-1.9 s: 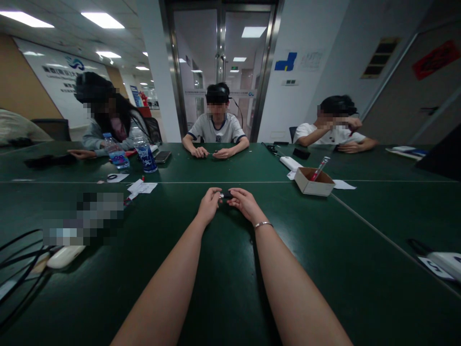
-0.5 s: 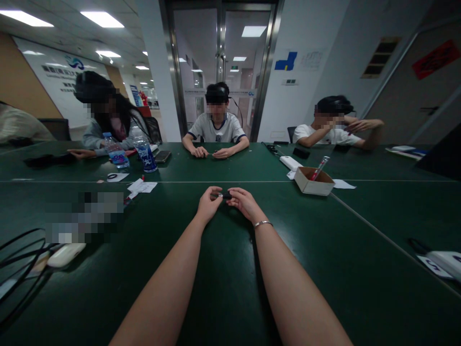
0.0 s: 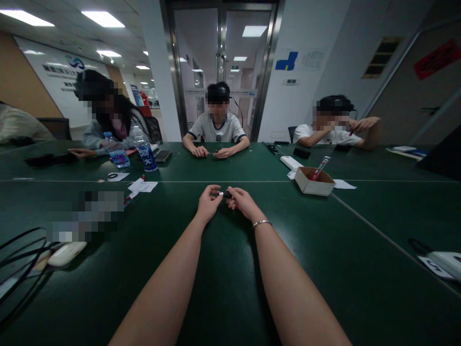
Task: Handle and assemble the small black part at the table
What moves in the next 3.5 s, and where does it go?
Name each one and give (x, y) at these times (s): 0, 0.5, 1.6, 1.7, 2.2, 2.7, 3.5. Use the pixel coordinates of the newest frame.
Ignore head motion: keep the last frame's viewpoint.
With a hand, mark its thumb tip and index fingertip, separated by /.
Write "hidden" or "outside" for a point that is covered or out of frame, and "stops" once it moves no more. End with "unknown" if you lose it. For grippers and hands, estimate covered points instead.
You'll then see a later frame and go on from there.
left hand: (221, 195)/(220, 188) (222, 195)/(219, 188) (221, 194)/(219, 188) (221, 194)/(219, 188) (218, 192)/(218, 189) (218, 191)/(219, 190) (227, 195)/(222, 198)
right hand: (227, 190)/(228, 192) (229, 191)/(231, 186) (227, 195)/(232, 187) (227, 195)/(231, 187) (225, 195)/(229, 189) (225, 196)/(227, 188) (219, 206)/(221, 201)

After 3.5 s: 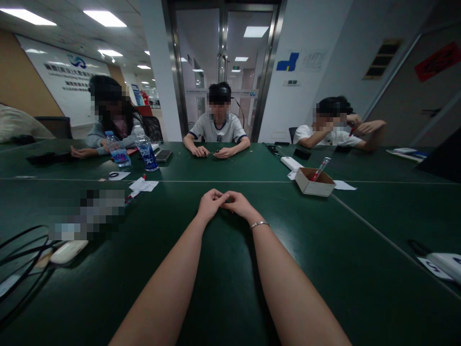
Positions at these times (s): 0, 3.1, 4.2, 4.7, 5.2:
left hand: (228, 195)/(223, 197) (231, 199)/(237, 198) (232, 197)/(233, 193) (231, 196)/(232, 192) (237, 203)/(236, 198)

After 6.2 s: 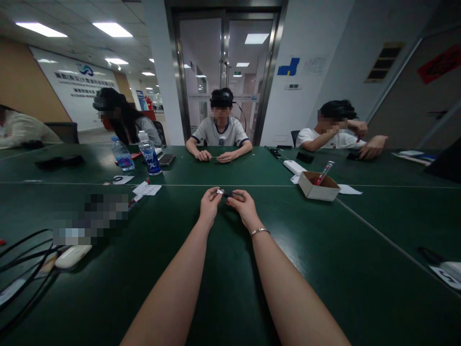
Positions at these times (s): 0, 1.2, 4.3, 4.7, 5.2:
left hand: (223, 194)/(219, 188) (223, 192)/(220, 200) (263, 216)/(249, 220) (223, 191)/(224, 199) (220, 196)/(223, 195)

